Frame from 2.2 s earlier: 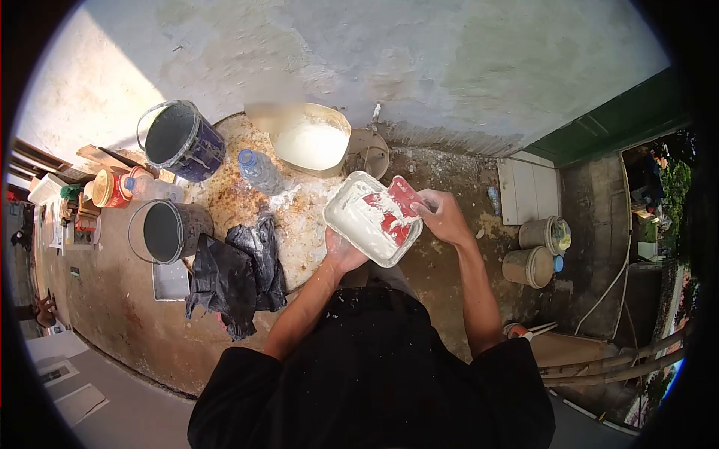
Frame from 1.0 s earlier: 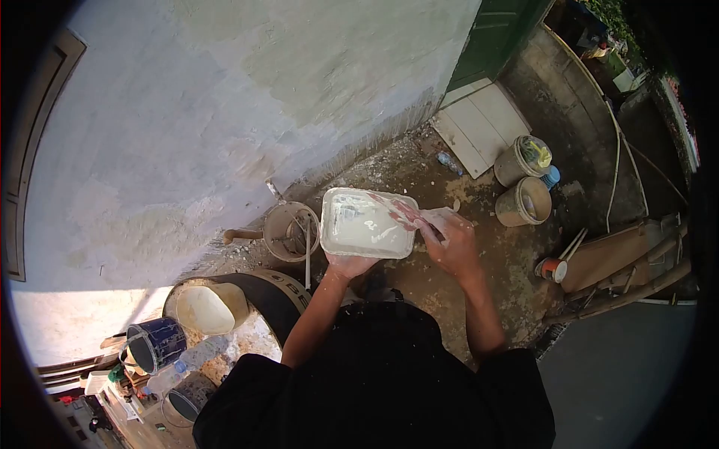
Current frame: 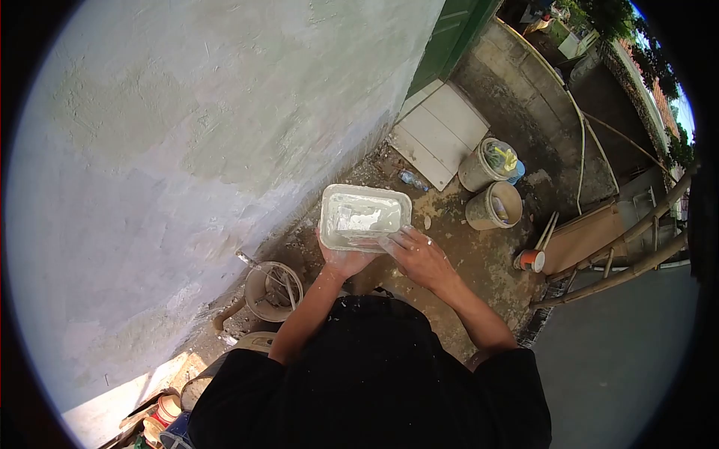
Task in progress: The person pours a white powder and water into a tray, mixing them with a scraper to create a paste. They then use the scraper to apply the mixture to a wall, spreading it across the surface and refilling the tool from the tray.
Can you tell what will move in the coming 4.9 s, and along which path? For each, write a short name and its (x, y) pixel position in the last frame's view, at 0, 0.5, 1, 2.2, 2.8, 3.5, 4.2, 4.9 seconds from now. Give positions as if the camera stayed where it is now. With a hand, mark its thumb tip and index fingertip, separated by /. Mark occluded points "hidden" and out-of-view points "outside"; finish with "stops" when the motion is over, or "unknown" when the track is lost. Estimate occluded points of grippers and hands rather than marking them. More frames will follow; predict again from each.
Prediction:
white rectangular paste tray: (365, 219) (377, 193) (420, 180) (442, 184) (444, 188) (444, 190) stops
red plastic scraper: (368, 240) (424, 185) (458, 184) (463, 175) (441, 187) (443, 189) stops
left hand: (323, 220)/(366, 204) (338, 190)/(381, 173) (385, 183)/(419, 164) (405, 190)/(428, 173) (410, 189)/(430, 175) (410, 193)/(431, 180) (412, 198)/(431, 184) (416, 199)/(434, 185)
right hand: (395, 254)/(385, 238) (435, 209)/(441, 209) (467, 200)/(465, 198) (476, 175)/(471, 171) (454, 177)/(447, 171) (452, 177)/(436, 172) (454, 178)/(437, 176) (457, 180)/(442, 178)

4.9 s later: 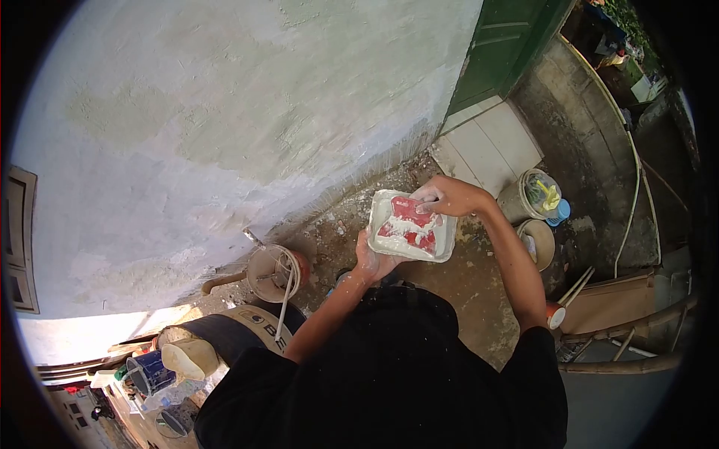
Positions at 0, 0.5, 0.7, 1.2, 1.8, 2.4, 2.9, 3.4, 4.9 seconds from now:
white rectangular paste tray: (411, 226) (400, 222) (387, 216) (347, 198) (316, 204) (310, 207) (301, 217) (304, 210) (298, 203)
red plastic scraper: (409, 224) (420, 202) (417, 204) (415, 159) (362, 150) (371, 165) (370, 156) (362, 149) (359, 150)
left hand: (365, 224)/(403, 212) (354, 222)/(389, 207) (342, 216)/(376, 204) (310, 192)/(334, 185) (283, 196)/(303, 190) (281, 198)/(299, 193) (269, 209)/(285, 204) (276, 198)/(289, 196) (268, 190)/(287, 188)
right hand: (424, 212)/(408, 205) (443, 198)/(439, 195) (436, 202)/(436, 201) (426, 166)/(425, 160) (359, 149)/(359, 151) (370, 170)/(373, 168) (368, 159)/(370, 155) (359, 151)/(359, 148) (356, 153)/(356, 149)

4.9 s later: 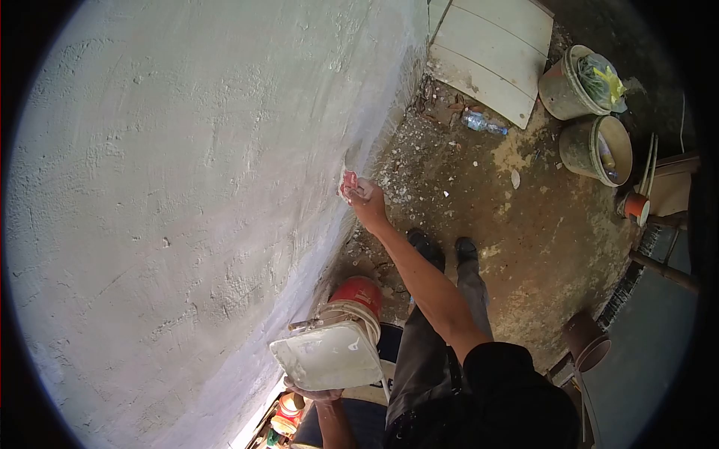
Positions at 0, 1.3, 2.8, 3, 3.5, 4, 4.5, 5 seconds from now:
white rectangular paste tray: (326, 357) (317, 372) outside outside outside (510, 443) outside outside
red plastic scraper: (348, 183) (329, 200) outside outside outside outside outside outside
left hand: (280, 381)/(297, 342) (273, 396)/(286, 353) outside/(466, 435) outside/(475, 439) outside/(491, 434) outside/(493, 428) outside/(494, 436) unknown
right hand: (347, 191)/(343, 184) (328, 209)/(325, 201) outside outside outside outside outside/(531, 448) outside/(544, 443)

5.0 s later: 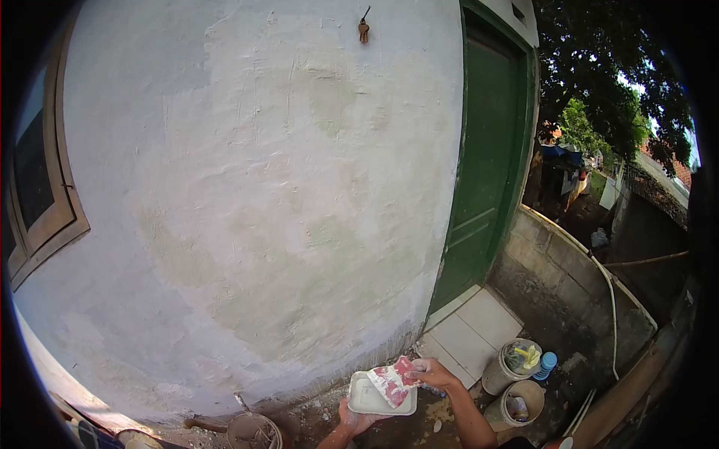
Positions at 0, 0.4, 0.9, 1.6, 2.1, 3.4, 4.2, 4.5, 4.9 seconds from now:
white rectangular paste tray: (380, 390) (374, 388) (367, 364) (342, 329) (345, 324) (357, 315) (355, 316) (360, 318) (362, 317)
red plastic scraper: (394, 381) (394, 380) (393, 345) (372, 197) (399, 174) (375, 143) (372, 149) (375, 182) (410, 283)
right hand: (406, 376)/(402, 371) (407, 381)/(402, 374) (404, 351)/(401, 344) (383, 205)/(384, 199) (405, 178)/(407, 175) (387, 162)/(378, 151) (383, 168)/(375, 157) (391, 195)/(385, 184) (419, 284)/(418, 281)

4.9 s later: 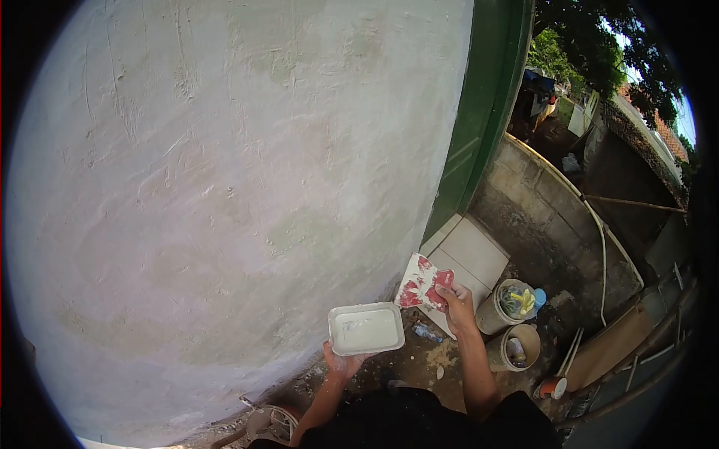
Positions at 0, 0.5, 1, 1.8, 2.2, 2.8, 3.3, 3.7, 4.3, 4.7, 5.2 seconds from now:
white rectangular paste tray: (366, 329) (382, 332) (380, 333) (386, 335) (386, 334) (385, 332) (391, 329) (395, 331) (392, 331) (395, 332) (396, 336)
red plastic scraper: (425, 284) (420, 332) (409, 344) (404, 337) (393, 340) (415, 329) (407, 320) (391, 321) (402, 319) (395, 334) (399, 337)
left hand: (327, 338)/(355, 320) (348, 340)/(374, 325) (348, 349)/(368, 330) (354, 353)/(372, 331) (354, 349)/(374, 330) (350, 340)/(376, 325) (355, 337)/(382, 324) (358, 336)/(384, 324) (355, 335)/(383, 323) (358, 336)/(386, 326) (359, 338)/(387, 328)
right hand: (437, 287)/(434, 279) (433, 327)/(433, 331) (423, 337)/(421, 335) (415, 336)/(414, 331) (403, 339)/(401, 334) (428, 320)/(427, 319) (415, 312)/(420, 310) (402, 312)/(406, 309) (409, 315)/(409, 309) (402, 330)/(399, 323) (401, 333)/(401, 329)

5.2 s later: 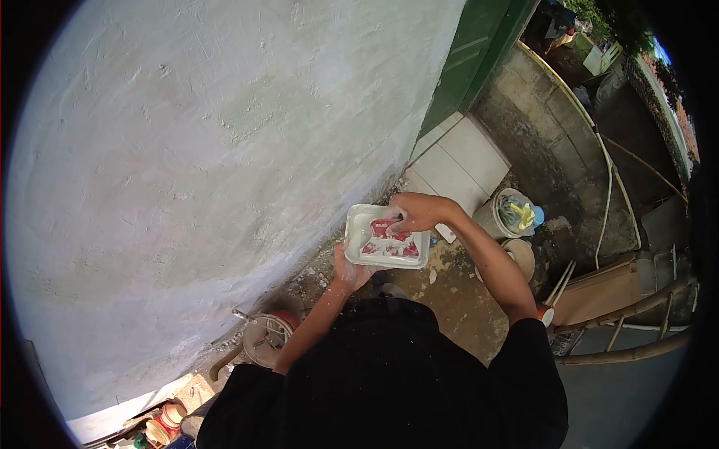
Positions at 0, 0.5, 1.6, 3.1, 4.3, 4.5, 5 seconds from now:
red plastic scraper: (390, 238) (394, 228) (458, 220) (417, 234) (426, 228) (432, 222) (430, 229)
right hand: (392, 234)/(393, 228) (403, 222)/(404, 219) (475, 224)/(471, 220) (429, 242)/(432, 244) (439, 233)/(441, 228) (445, 229)/(449, 225) (445, 234)/(448, 231)

